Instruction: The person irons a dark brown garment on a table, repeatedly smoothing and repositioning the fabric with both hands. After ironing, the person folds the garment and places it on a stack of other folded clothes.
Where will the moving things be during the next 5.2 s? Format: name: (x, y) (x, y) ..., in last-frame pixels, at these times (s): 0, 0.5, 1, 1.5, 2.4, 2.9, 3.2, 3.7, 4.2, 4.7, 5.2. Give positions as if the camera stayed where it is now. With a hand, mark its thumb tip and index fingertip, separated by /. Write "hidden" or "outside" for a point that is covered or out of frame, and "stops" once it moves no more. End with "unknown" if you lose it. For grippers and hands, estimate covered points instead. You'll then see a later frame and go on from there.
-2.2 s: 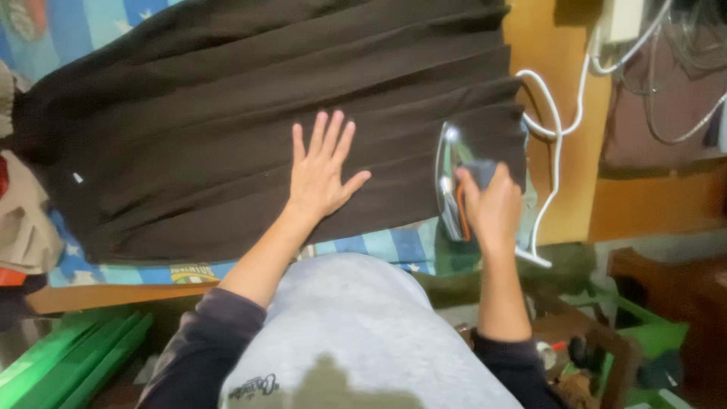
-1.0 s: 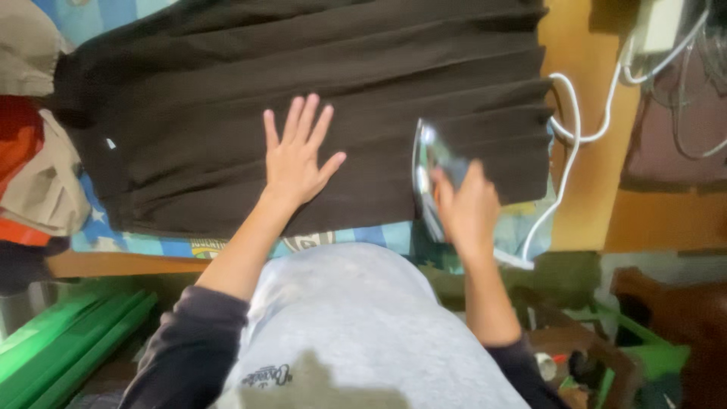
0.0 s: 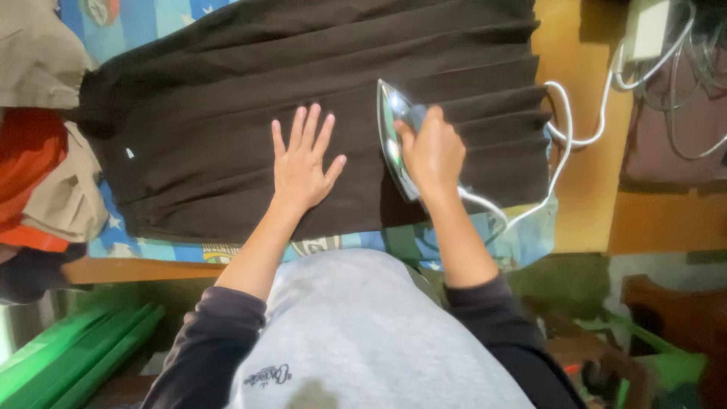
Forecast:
steam iron with white cord: (407, 139) (402, 169) (400, 166) (401, 168) (437, 143) (492, 189) (394, 214) (346, 188) (318, 161) (272, 169) (234, 182)
left hand: (343, 159)/(329, 116) (341, 159)/(328, 117) (264, 153)/(224, 115) (265, 152)/(225, 115) (265, 152)/(229, 116) (257, 153)/(219, 117) (250, 154)/(212, 117) (150, 169)/(88, 133) (123, 171)/(103, 185) (110, 168)/(107, 190) (102, 171)/(104, 193)
right hand: (398, 122)/(426, 126) (394, 166)/(422, 160) (399, 176)/(429, 174) (395, 170)/(432, 160) (441, 130)/(471, 135) (500, 178)/(521, 182) (393, 221)/(419, 215) (343, 187)/(369, 179) (312, 148)/(339, 144) (268, 162)/(301, 157) (234, 185)/(262, 177)

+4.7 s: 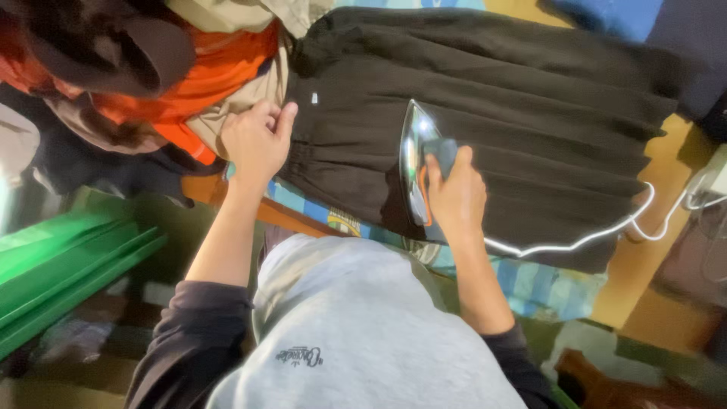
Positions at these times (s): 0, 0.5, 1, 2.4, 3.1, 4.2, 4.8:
steam iron with white cord: (426, 165) (389, 162) (379, 152) (662, 180) (677, 180) (575, 111) (579, 80)
left hand: (293, 106)/(277, 123) (288, 106)/(275, 125) (284, 105)/(273, 118) (426, 141)/(413, 88) (432, 131)/(421, 75) (491, 59)/(496, 29) (500, 29)/(490, 28)
right hand: (429, 158)/(455, 165) (390, 165)/(415, 168) (374, 161)/(400, 156) (685, 170)/(699, 180) (697, 160)/(708, 174) (558, 118)/(586, 104) (557, 85)/(595, 76)

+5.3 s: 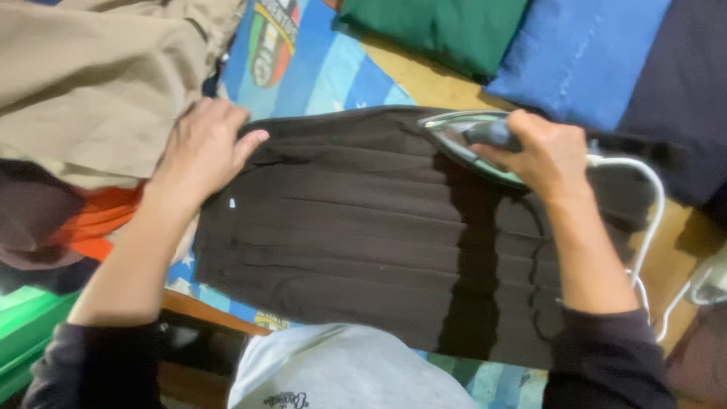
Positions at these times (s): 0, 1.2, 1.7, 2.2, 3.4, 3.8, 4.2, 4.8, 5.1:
steam iron with white cord: (491, 142) (407, 121) (378, 240) (327, 224) (532, 310) (451, 313) (398, 344) (570, 336) (569, 310)
left hand: (264, 133)/(243, 115) (252, 147)/(240, 128) (248, 152)/(238, 122) (245, 223)/(250, 201) (334, 261)/(337, 233) (309, 319)/(302, 308) (306, 299)/(287, 299) (429, 306)/(432, 252) (435, 268)/(429, 213)
right hand: (472, 143)/(511, 132) (384, 130)/(415, 108) (375, 258)/(405, 261) (316, 227)/(344, 229) (538, 329)/(568, 341) (456, 321)/(479, 332) (383, 363)/(407, 357) (594, 337)/(605, 354) (586, 310)/(606, 327)

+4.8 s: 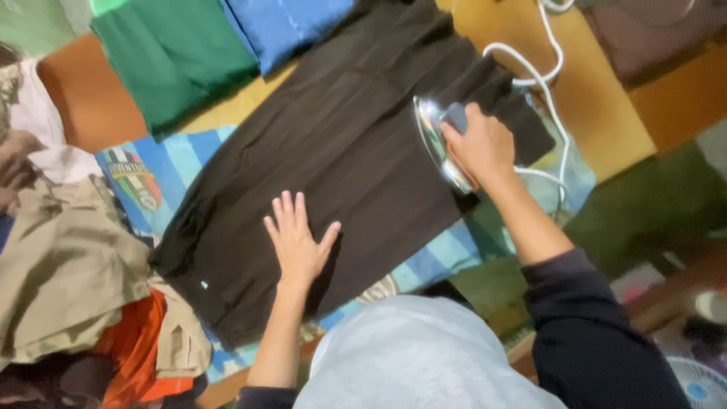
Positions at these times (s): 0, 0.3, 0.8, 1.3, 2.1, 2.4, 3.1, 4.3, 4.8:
steam iron with white cord: (448, 142) (425, 129) (426, 51) (446, 44) (548, 131) (576, 123) (576, 123) (527, 135) (349, 185)
dark brown pleated skirt: (352, 176) (352, 176) (352, 176) (352, 176) (352, 176) (336, 172) (342, 210) (312, 215) (289, 230)
left hand: (338, 224)/(296, 193) (323, 201)/(278, 176) (324, 199)/(280, 174) (324, 201)/(280, 177) (227, 275)/(195, 267) (205, 315)/(197, 319) (183, 349)/(180, 327) (149, 330)/(131, 335) (137, 324)/(99, 340)
right hand: (439, 125)/(466, 125) (414, 117)/(444, 111) (415, 28)/(443, 16) (429, 32)/(453, 18) (553, 109)/(593, 100) (507, 151)/(520, 163) (485, 191)/(491, 198) (526, 114)/(543, 119) (340, 190)/(364, 170)

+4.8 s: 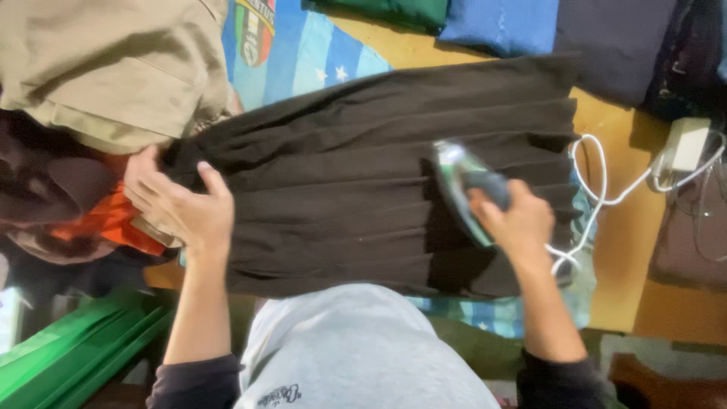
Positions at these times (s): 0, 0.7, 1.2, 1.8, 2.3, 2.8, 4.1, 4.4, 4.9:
steam iron with white cord: (474, 193) (471, 113) (538, 108) (492, 205) (550, 123) (562, 121) (541, 250) (556, 253) (581, 259)
left hand: (205, 162)/(160, 148) (355, 160)/(324, 104) (356, 159)/(326, 102) (354, 152)/(325, 98) (352, 154)/(322, 101) (351, 155)/(322, 100) (393, 263)/(392, 210) (393, 264)/(396, 213) (298, 284)/(284, 234)
right hand: (473, 195)/(500, 194) (468, 100)/(502, 108) (536, 96)/(570, 104) (480, 205)/(503, 205) (547, 109)/(578, 122) (562, 106)/(593, 118) (540, 239)/(548, 249) (558, 238)/(579, 262) (586, 247)/(609, 268)

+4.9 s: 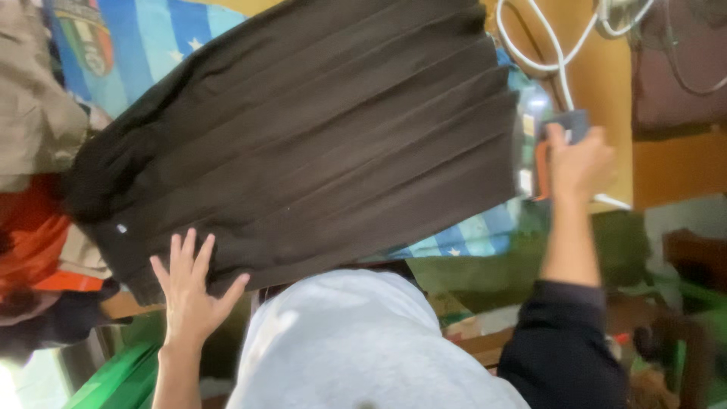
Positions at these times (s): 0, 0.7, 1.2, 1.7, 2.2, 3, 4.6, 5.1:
steam iron with white cord: (545, 145) (595, 147) stops
dark brown pleated skirt: (307, 148) (307, 148) (314, 125) (308, 122) (312, 116) (343, 154) (362, 143) (371, 150)
left hand: (246, 279)/(209, 236) (197, 296)/(202, 259) (158, 236)/(149, 233) (150, 258)/(136, 259) (125, 230)/(105, 232) (125, 217)/(115, 209) (170, 238)/(163, 248) (116, 239)/(111, 246)
right hand: (551, 129)/(584, 143) (499, 184)/(495, 192) (493, 64)/(502, 71) (476, 115)/(485, 106) (442, 84)/(459, 61) (419, 14)/(412, 6) unknown

